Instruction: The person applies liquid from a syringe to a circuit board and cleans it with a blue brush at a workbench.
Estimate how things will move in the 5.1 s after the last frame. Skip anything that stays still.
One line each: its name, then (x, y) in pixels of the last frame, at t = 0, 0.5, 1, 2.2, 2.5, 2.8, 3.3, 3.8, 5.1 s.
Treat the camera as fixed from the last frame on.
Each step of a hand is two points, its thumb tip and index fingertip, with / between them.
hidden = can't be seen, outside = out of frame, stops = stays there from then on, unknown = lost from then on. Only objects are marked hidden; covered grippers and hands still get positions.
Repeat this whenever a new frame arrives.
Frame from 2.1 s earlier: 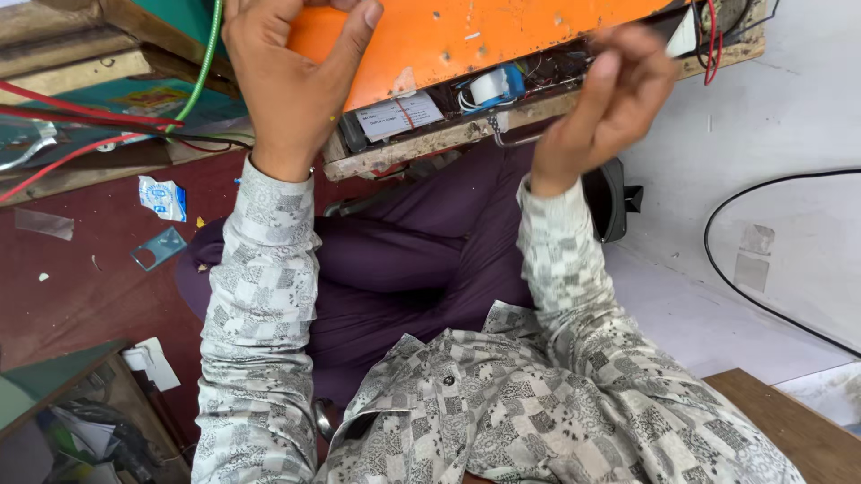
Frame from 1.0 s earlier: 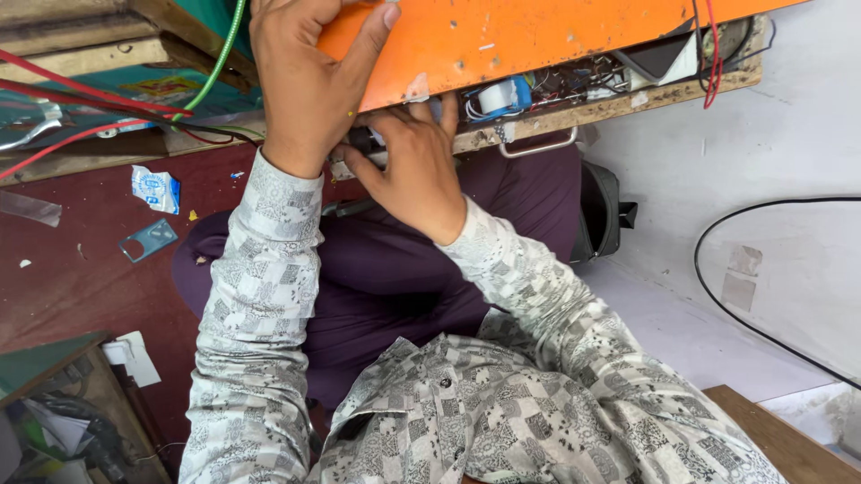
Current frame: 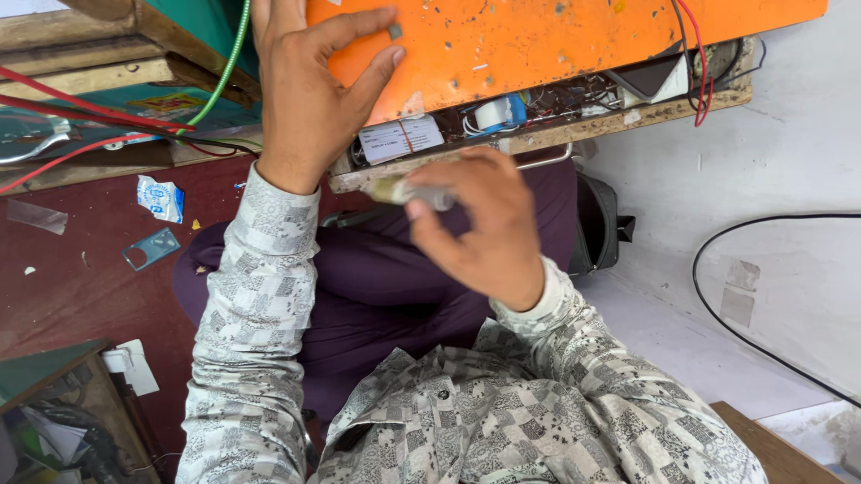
clear syringe with amber liquid: (410, 194) (510, 135) (478, 111) (460, 62) (459, 62) (464, 68) (465, 72) (470, 84) (486, 154)
left hand: (392, 58)/(380, 22) (451, 146)/(459, 84) (432, 100)/(466, 73) (456, 106)/(485, 56) (455, 104)/(487, 54) (458, 104)/(485, 52) (456, 106)/(486, 55) (462, 109)/(490, 69) (385, 151)/(353, 70)
right hand: (409, 199)/(414, 177) (529, 151)/(578, 121) (436, 179)/(467, 143) (410, 234)/(437, 176) (408, 224)/(443, 176) (404, 217)/(460, 186) (401, 210)/(472, 192) (418, 239)/(450, 208) (462, 162)/(484, 128)

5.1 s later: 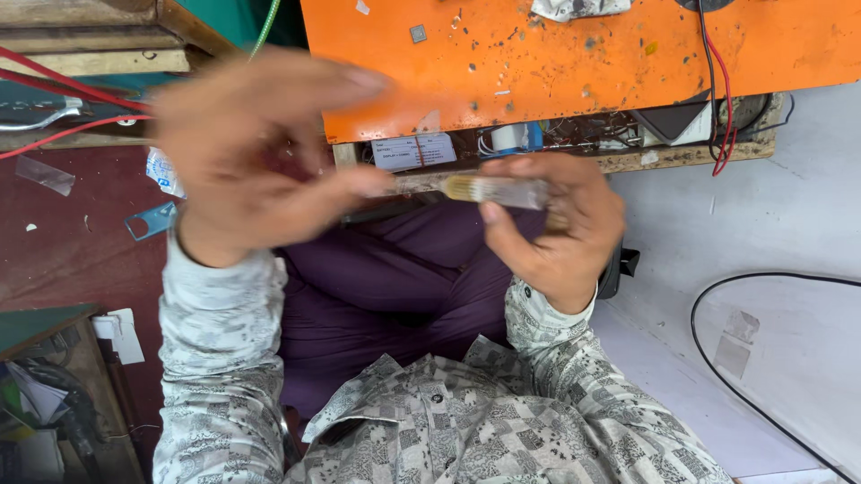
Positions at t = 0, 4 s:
left hand: (389, 181)/(365, 100) (457, 114)/(453, 29)

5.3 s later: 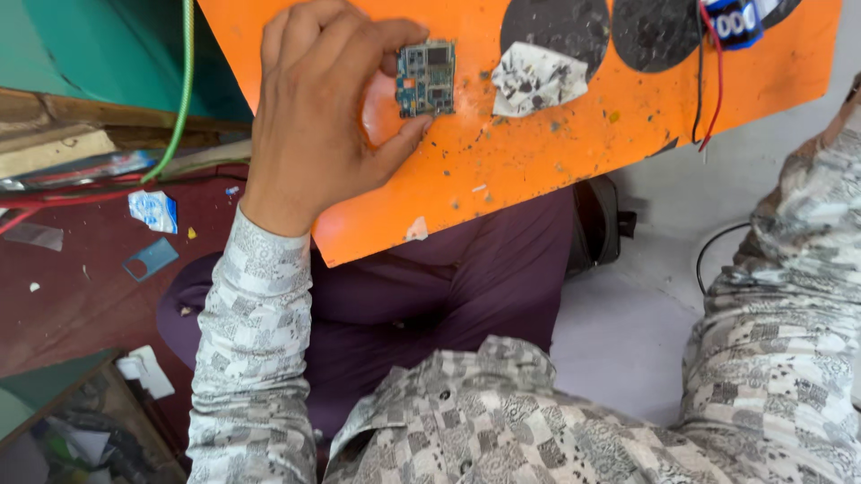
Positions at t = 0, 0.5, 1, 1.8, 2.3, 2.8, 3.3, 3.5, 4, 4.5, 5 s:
blue brush: hidden hidden hidden (515, 36) (513, 13) (513, 5) (527, 8) outside outside outside (533, 13)

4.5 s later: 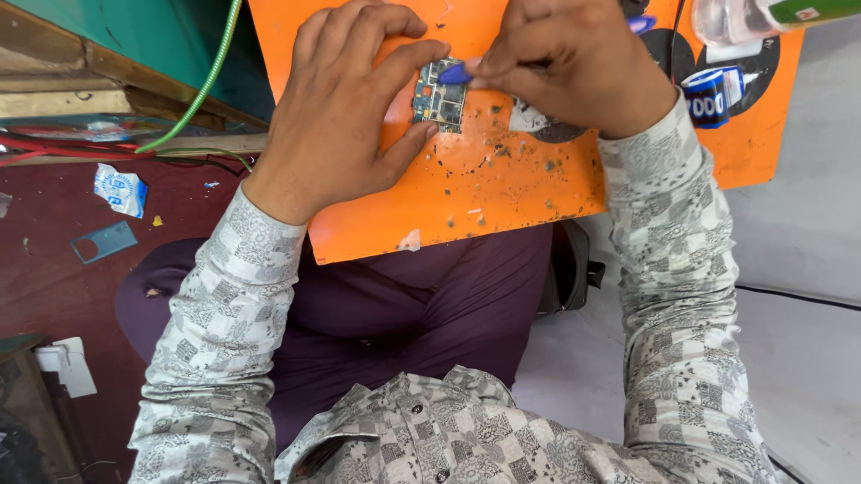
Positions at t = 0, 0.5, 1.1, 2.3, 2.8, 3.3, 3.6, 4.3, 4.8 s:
blue brush: (545, 51) (541, 64) (541, 72) (537, 83) (535, 86) (531, 85) (542, 76) (541, 82) (536, 77)

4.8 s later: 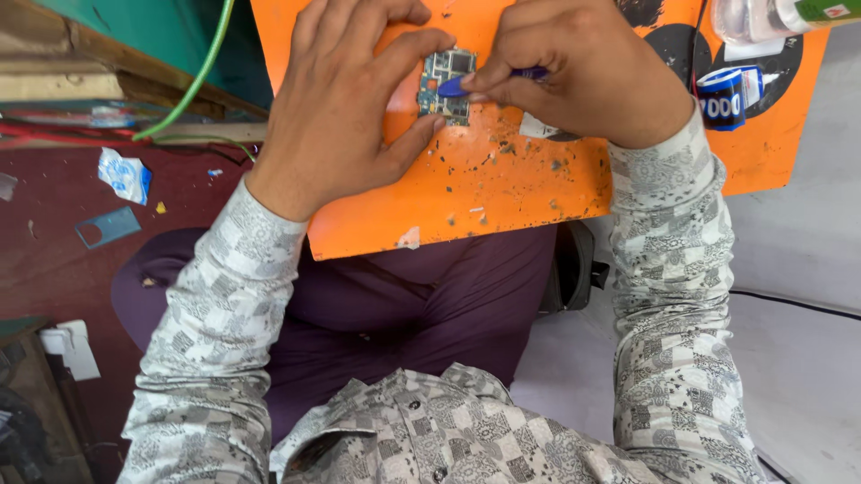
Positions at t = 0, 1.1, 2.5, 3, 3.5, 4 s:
blue brush: (540, 73) (547, 81) hidden (594, 28) (605, 22) (587, 10)
left hand: (428, 119)/(433, 50) (438, 124)/(436, 51) (433, 123)/(438, 49) (436, 122)/(432, 51) (431, 126)/(428, 54) (434, 120)/(426, 33)

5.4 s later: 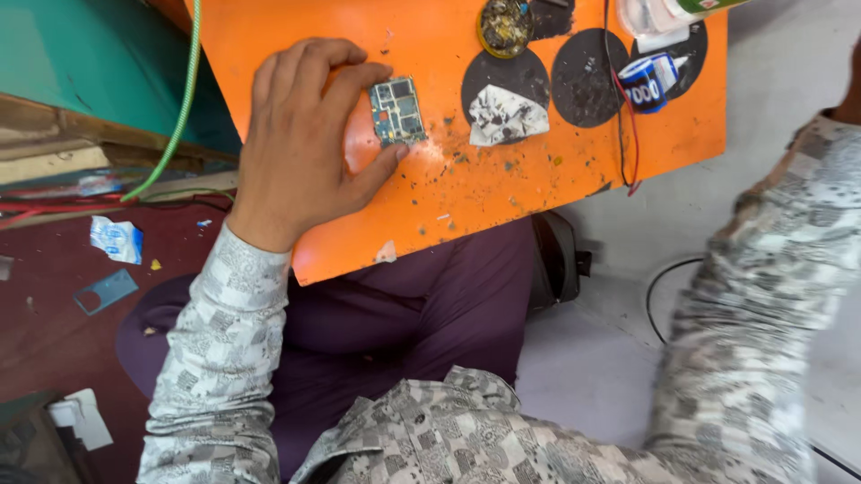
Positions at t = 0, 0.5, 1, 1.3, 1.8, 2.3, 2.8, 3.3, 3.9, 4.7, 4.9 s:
small green circuit board: (398, 110) (397, 112) (374, 108) (358, 81) (377, 95) stops
blue brush: hidden hidden (460, 53) (464, 15) (452, 36) (456, 9) (447, 20) (444, 23) (435, 46) (433, 52) (450, 25)
left hand: (400, 150)/(373, 80) (397, 151)/(372, 76) (375, 121)/(370, 69) (343, 68)/(354, 39) (367, 85)/(380, 58) (367, 86)/(379, 58) (364, 85)/(375, 55) stops

